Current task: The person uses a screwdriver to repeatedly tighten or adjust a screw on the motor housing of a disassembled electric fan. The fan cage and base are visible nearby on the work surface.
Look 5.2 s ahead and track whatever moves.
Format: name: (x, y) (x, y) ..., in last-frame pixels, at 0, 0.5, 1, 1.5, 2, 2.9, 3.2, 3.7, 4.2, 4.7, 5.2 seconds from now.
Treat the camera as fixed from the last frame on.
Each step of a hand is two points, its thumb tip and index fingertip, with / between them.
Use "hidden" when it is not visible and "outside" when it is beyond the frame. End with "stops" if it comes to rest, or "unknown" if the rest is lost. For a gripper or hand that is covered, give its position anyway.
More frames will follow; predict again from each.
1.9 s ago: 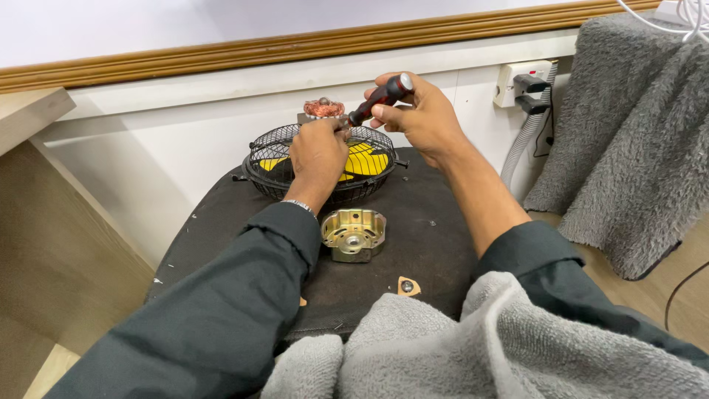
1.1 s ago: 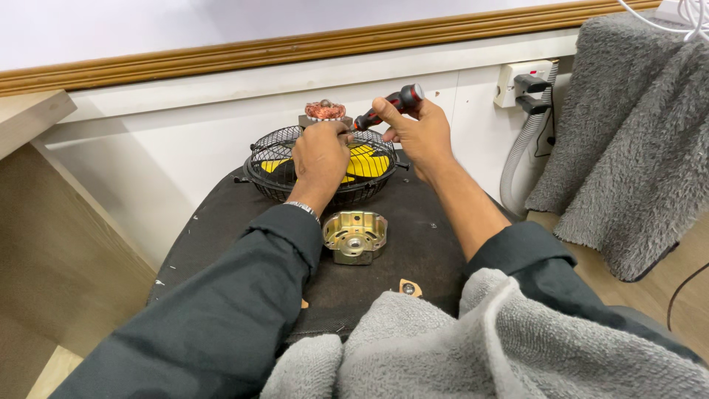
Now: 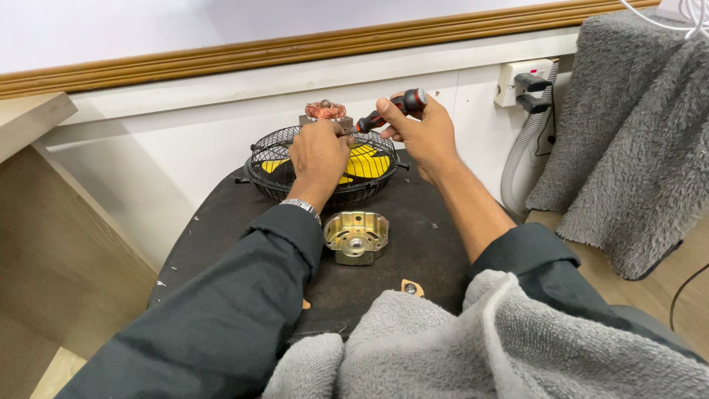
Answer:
right hand: (381, 104)/(389, 104) (380, 102)/(388, 103) (382, 100)/(388, 100) (372, 114)/(378, 104) (385, 108)/(390, 89) (382, 112)/(385, 95) (381, 105)/(393, 111) (381, 105)/(391, 110) (378, 109)/(386, 111) (381, 103)/(387, 109) (376, 117)/(384, 97)

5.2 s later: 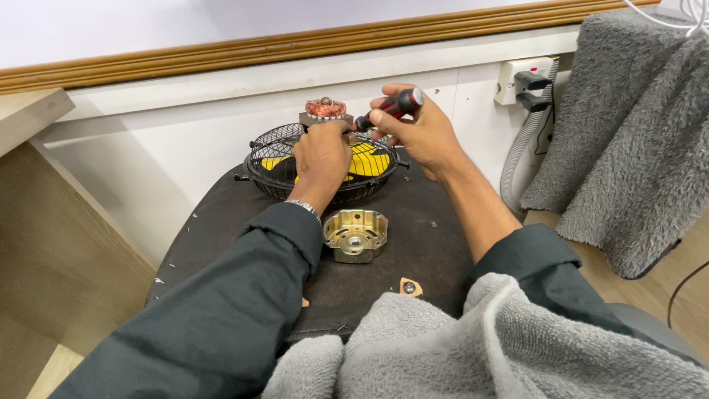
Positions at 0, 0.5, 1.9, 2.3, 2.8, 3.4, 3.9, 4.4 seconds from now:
right hand: (378, 115)/(386, 94) (384, 109)/(390, 91) (375, 108)/(385, 109) (377, 114)/(392, 106) (381, 106)/(394, 108) (381, 104)/(389, 109) stops

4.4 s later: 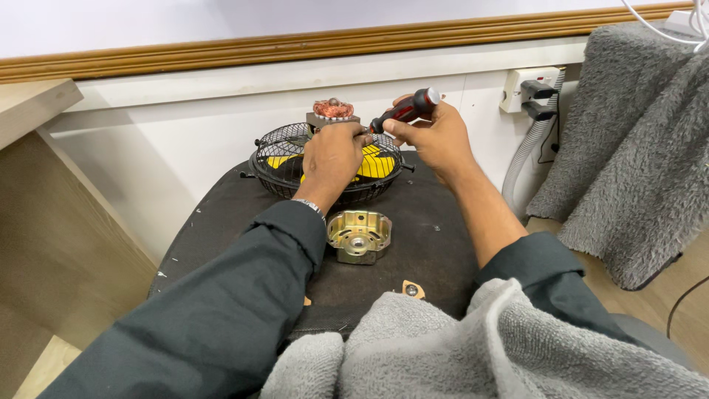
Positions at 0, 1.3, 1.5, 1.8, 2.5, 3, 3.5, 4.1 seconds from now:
right hand: (388, 123)/(394, 108) (401, 109)/(404, 89) (389, 110)/(399, 107) (396, 109)/(399, 95) (391, 110)/(401, 100) (391, 111)/(398, 97) (396, 110)/(399, 96) (391, 110)/(400, 103)

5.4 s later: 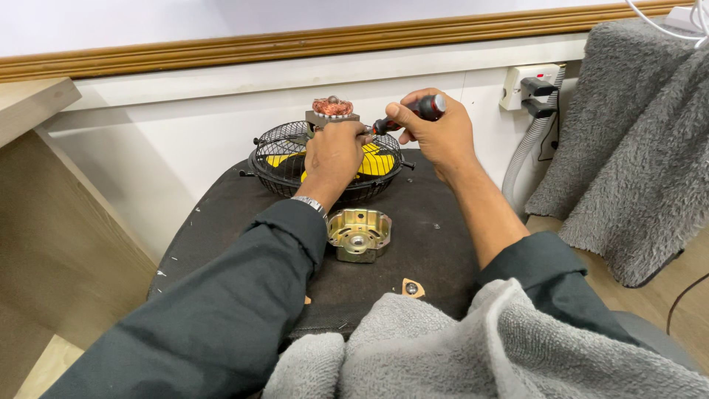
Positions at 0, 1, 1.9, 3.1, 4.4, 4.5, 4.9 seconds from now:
right hand: (391, 110)/(402, 107) (395, 110)/(408, 107) (403, 108)/(406, 91) (398, 111)/(411, 109) (399, 105)/(411, 105) (399, 102)/(410, 102) (404, 109)/(408, 88)

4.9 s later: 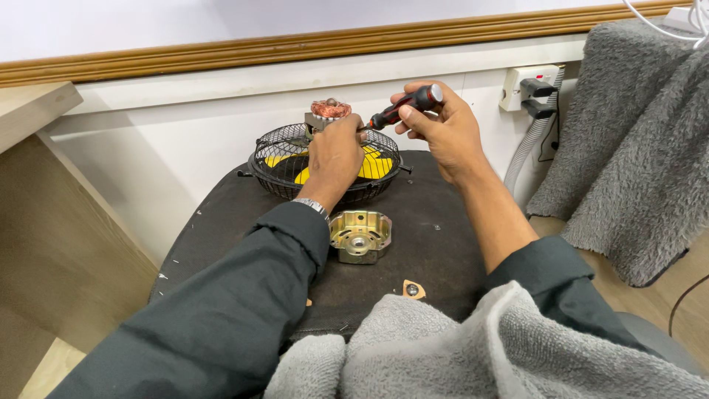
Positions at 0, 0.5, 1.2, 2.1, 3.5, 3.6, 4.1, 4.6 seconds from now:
right hand: (403, 109)/(407, 89) (394, 113)/(401, 110) (401, 110)/(403, 91) (398, 107)/(400, 104) (397, 124)/(397, 94) (395, 119)/(397, 96) (393, 120)/(399, 99) (392, 119)/(400, 112)

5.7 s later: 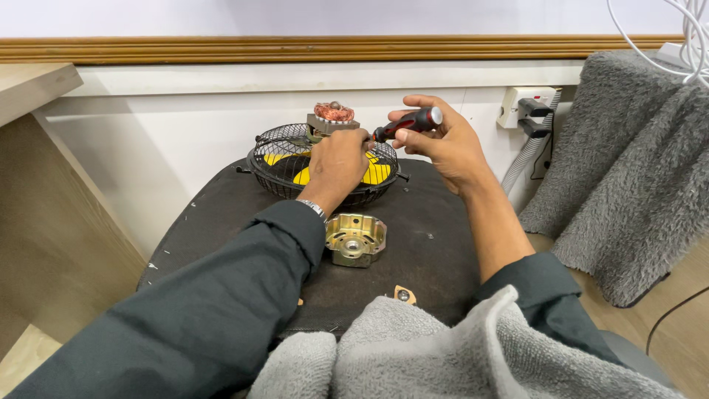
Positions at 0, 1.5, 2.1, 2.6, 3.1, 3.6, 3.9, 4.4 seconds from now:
right hand: (402, 135)/(407, 104) (398, 128)/(402, 115) (391, 133)/(403, 122) (391, 134)/(397, 117) (397, 130)/(401, 109) (401, 130)/(405, 111) (401, 134)/(404, 111) (405, 132)/(407, 105)

